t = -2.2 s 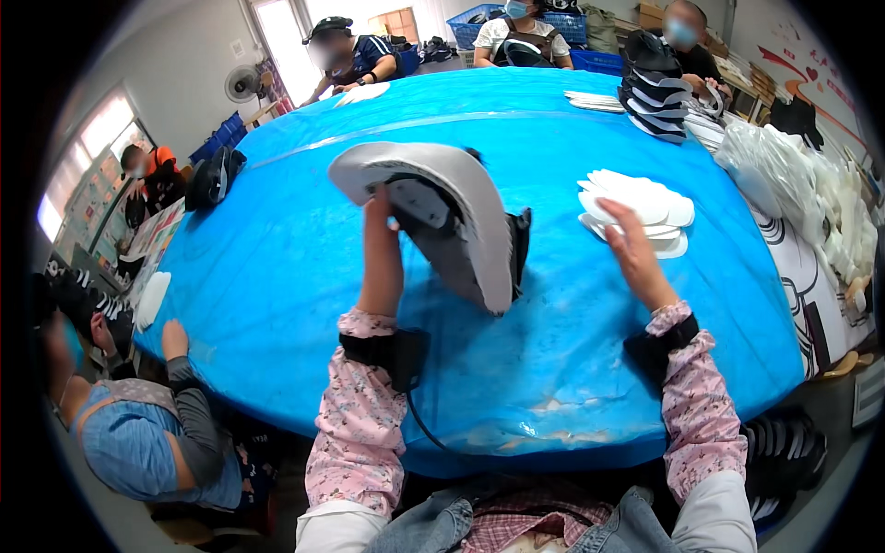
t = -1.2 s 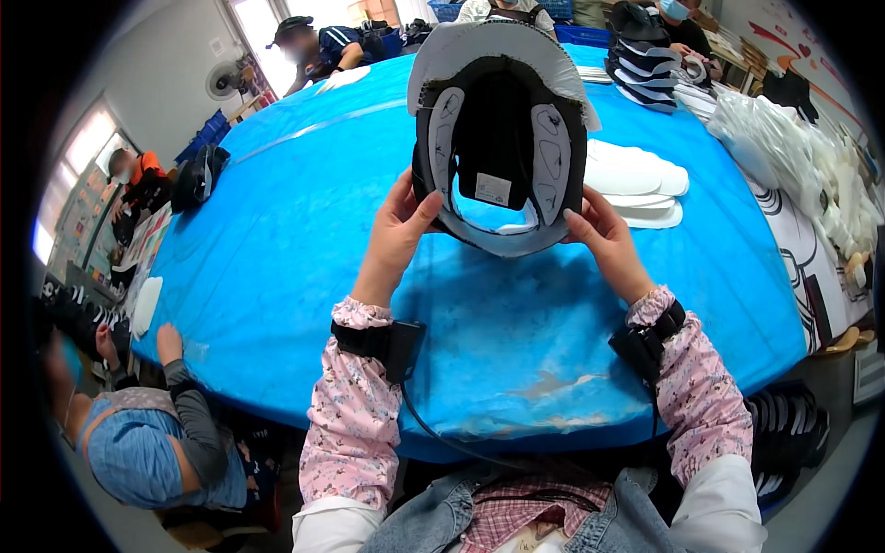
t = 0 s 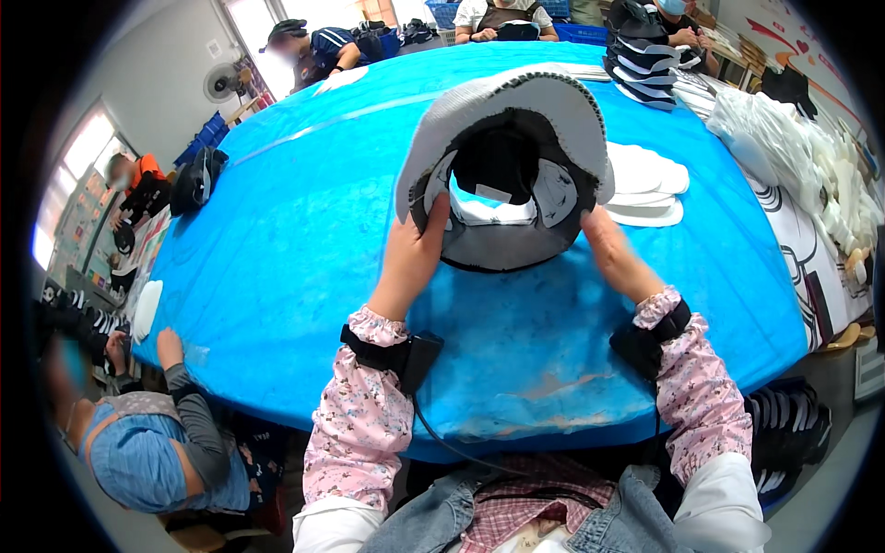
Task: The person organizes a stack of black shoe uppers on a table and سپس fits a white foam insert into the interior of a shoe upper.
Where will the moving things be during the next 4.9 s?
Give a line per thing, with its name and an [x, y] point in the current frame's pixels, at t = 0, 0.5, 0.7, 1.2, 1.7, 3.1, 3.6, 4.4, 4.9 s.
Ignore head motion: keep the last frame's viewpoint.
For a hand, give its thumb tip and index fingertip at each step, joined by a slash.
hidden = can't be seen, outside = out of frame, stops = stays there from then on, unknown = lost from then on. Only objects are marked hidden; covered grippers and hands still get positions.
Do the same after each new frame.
black shoe upper with grey lining: [503, 169] [508, 170] [503, 169] [489, 169] [496, 167] [503, 184] [480, 143] [595, 162] [571, 159]
white foam insert: hidden hidden hidden hidden [633, 169] [672, 211] [589, 260] [538, 273] [531, 268]
left hand: [443, 200]/[440, 189] [452, 202]/[448, 193] [452, 209]/[449, 201] [445, 213]/[438, 204] [452, 212]/[444, 202] [446, 217]/[429, 184] [472, 208]/[426, 136] [526, 362]/[527, 202] [536, 256]/[509, 220]
right hand: [583, 218]/[570, 194] [629, 204]/[645, 181] [623, 202]/[641, 176] [591, 210]/[606, 167] [627, 189]/[628, 174] [695, 174]/[678, 184] [602, 176]/[572, 189] [572, 211]/[552, 215] [543, 316]/[539, 235]

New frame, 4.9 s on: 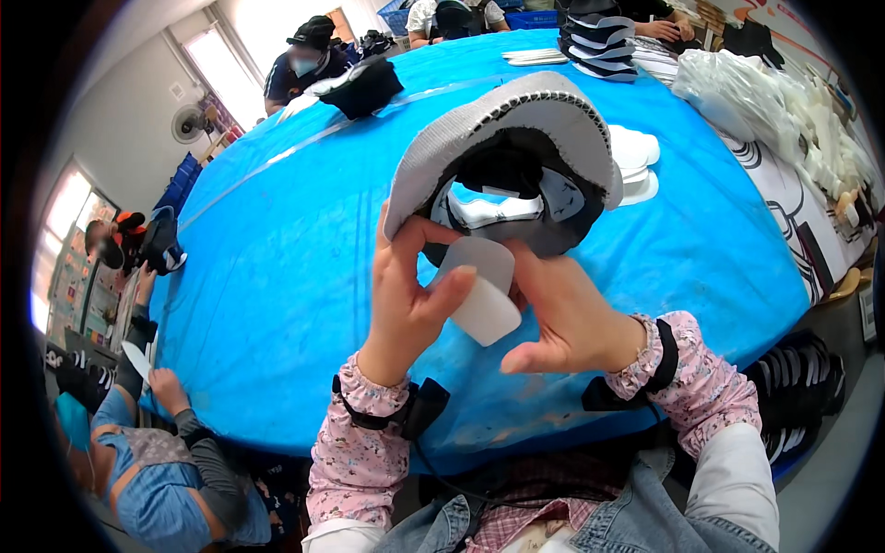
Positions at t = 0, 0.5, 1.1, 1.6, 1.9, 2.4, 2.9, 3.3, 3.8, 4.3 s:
black shoe upper with grey lining: [505, 166] [538, 175] [545, 177] [499, 166] [507, 173] [519, 177] [519, 178] [530, 181] [488, 189] [547, 178]
white foam insert: [478, 288] [496, 251] [493, 256] [519, 219] [500, 235] [505, 240] [505, 243] [504, 228] [508, 242] [547, 236]
left hand: [479, 276]/[455, 238] [478, 252]/[469, 221] [472, 246]/[472, 211] [443, 229]/[444, 182] [422, 239]/[450, 189] [421, 239]/[457, 190] [426, 239]/[460, 193] [500, 281]/[527, 273] [502, 256]/[512, 209] [531, 250]/[535, 204]
right hand: [491, 338]/[483, 252] [512, 265]/[518, 221] [523, 245]/[495, 239] [539, 216]/[546, 226] [506, 231]/[527, 246] [512, 237]/[532, 253] [510, 242]/[531, 256] [514, 242]/[525, 248] [512, 239]/[528, 250] [568, 224]/[587, 239]

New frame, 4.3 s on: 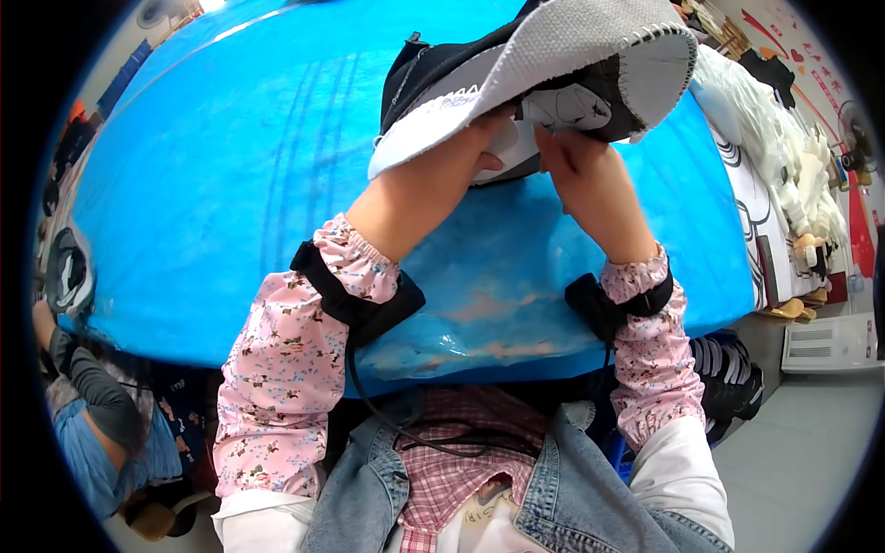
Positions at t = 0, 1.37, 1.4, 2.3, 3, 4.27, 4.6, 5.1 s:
black shoe upper with grey lining: [532, 83] [532, 86] [533, 86] [534, 72] [537, 84] [399, 76] [384, 99] [378, 102]
white foam insert: [514, 144] [521, 154] [522, 154] [521, 143] [519, 150] [477, 153] [474, 146] [466, 144]
left hand: [492, 154]/[512, 104] [498, 161]/[515, 106] [497, 163]/[513, 107] [505, 158]/[523, 112] [503, 154]/[517, 101] [452, 147]/[451, 103] [433, 156]/[435, 108] [445, 162]/[434, 105]
right hand: [541, 138]/[556, 160] [574, 161]/[573, 181] [574, 161]/[570, 180] [544, 129]/[548, 160] [550, 142]/[564, 164] [526, 141]/[522, 140] [511, 137]/[515, 104] [501, 135]/[510, 96]

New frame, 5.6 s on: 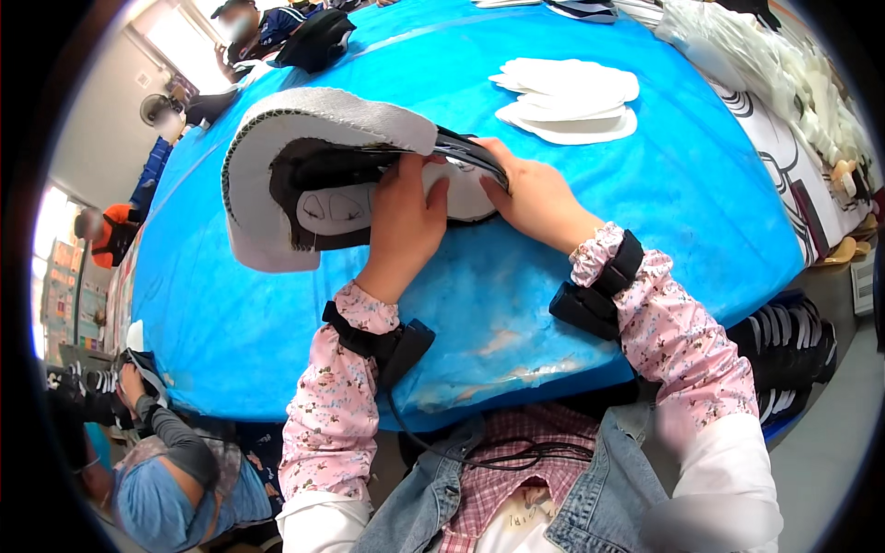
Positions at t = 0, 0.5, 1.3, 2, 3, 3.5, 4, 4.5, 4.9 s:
black shoe upper with grey lining: [357, 173] [366, 161] [374, 208] [375, 208] [359, 206] [372, 202] [396, 155] [441, 329] [437, 424]
white foam insert: [463, 192] [456, 209] [465, 208] [466, 211] [462, 210] [466, 207] [511, 244] hidden hidden
left hand: [445, 183]/[434, 150] [426, 188]/[419, 168] [429, 208]/[412, 203] [434, 204]/[415, 186] [435, 208]/[408, 216] [447, 205]/[417, 197] [470, 287]/[475, 272] [467, 343]/[457, 325] [389, 344]/[428, 367]
right hand: [488, 184]/[480, 141] [488, 203]/[475, 149] [501, 177]/[472, 138] [502, 183]/[472, 143] [498, 184]/[468, 137] [503, 177]/[471, 138] [516, 208]/[524, 225] [452, 312]/[508, 315] [420, 404]/[465, 398]

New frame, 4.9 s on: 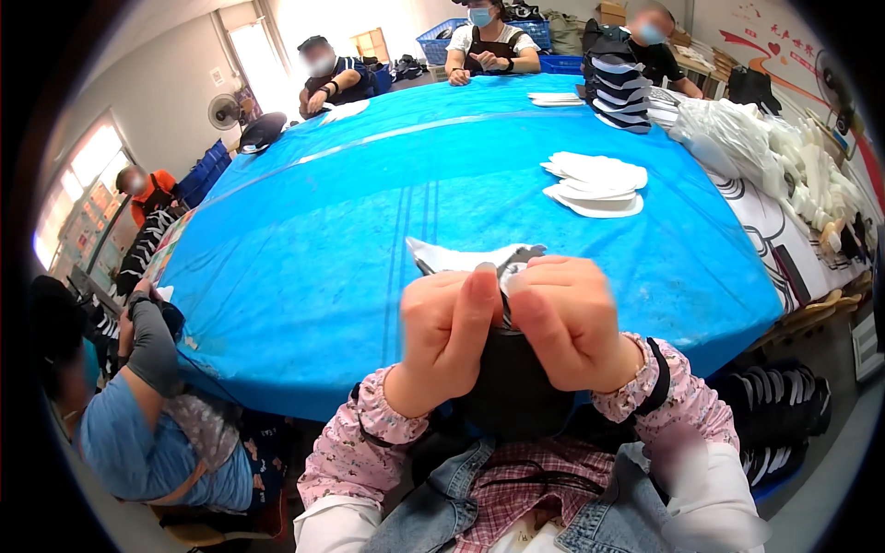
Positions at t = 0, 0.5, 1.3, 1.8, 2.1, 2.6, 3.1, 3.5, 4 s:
black shoe upper with grey lining: [501, 339] [513, 355] [522, 234] [508, 183] [503, 184] [522, 195] [534, 194] [510, 216] [524, 221]
left hand: [486, 271]/[494, 312] [457, 283]/[482, 355] [457, 155]/[500, 247] [445, 93]/[468, 161] [484, 106]/[484, 167] [446, 104]/[492, 172] [441, 108]/[485, 186] [448, 112]/[472, 188] [416, 97]/[477, 180]
right hand: [505, 298]/[521, 324] [552, 298]/[539, 343] [630, 119]/[580, 232] [563, 91]/[549, 149] [544, 112]/[548, 175] [583, 83]/[551, 175] [606, 62]/[579, 156] [585, 80]/[574, 176] [571, 93]/[557, 172]

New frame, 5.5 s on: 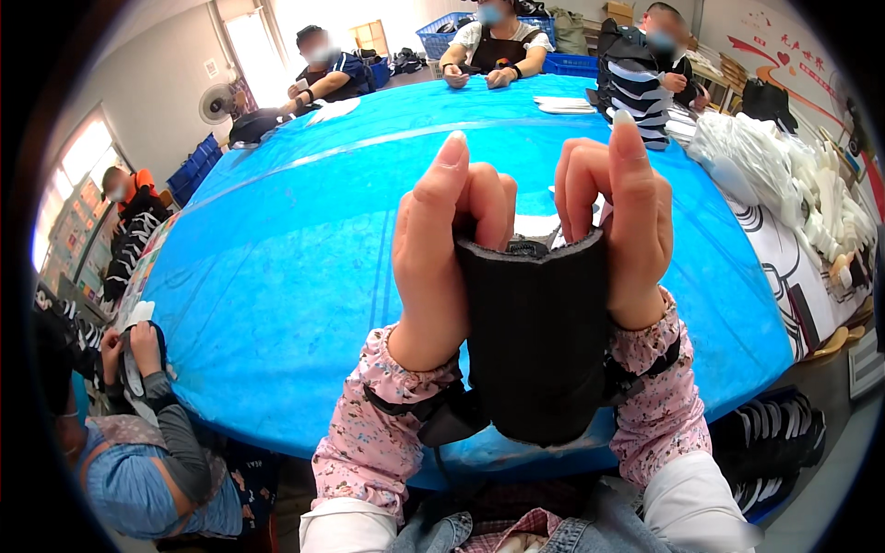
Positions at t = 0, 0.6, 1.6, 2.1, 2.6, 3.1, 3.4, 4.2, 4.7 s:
black shoe upper with grey lining: [534, 329] [536, 329] [529, 337] [510, 306] [513, 294] [530, 272] [526, 312] [527, 321] [509, 319]
left hand: [433, 136]/[464, 244] [442, 141]/[467, 244] [429, 141]/[465, 253] [419, 130]/[445, 229] [501, 149]/[504, 214] [486, 144]/[493, 217] [459, 151]/[506, 251] [383, 136]/[445, 251] [389, 126]/[418, 216]
right hand: [642, 127]/[594, 229] [632, 123]/[594, 232] [652, 150]/[596, 263] [612, 152]/[565, 232] [506, 183]/[525, 225] [551, 144]/[576, 208] [560, 162]/[559, 247] [653, 123]/[601, 220] [628, 152]/[555, 212]

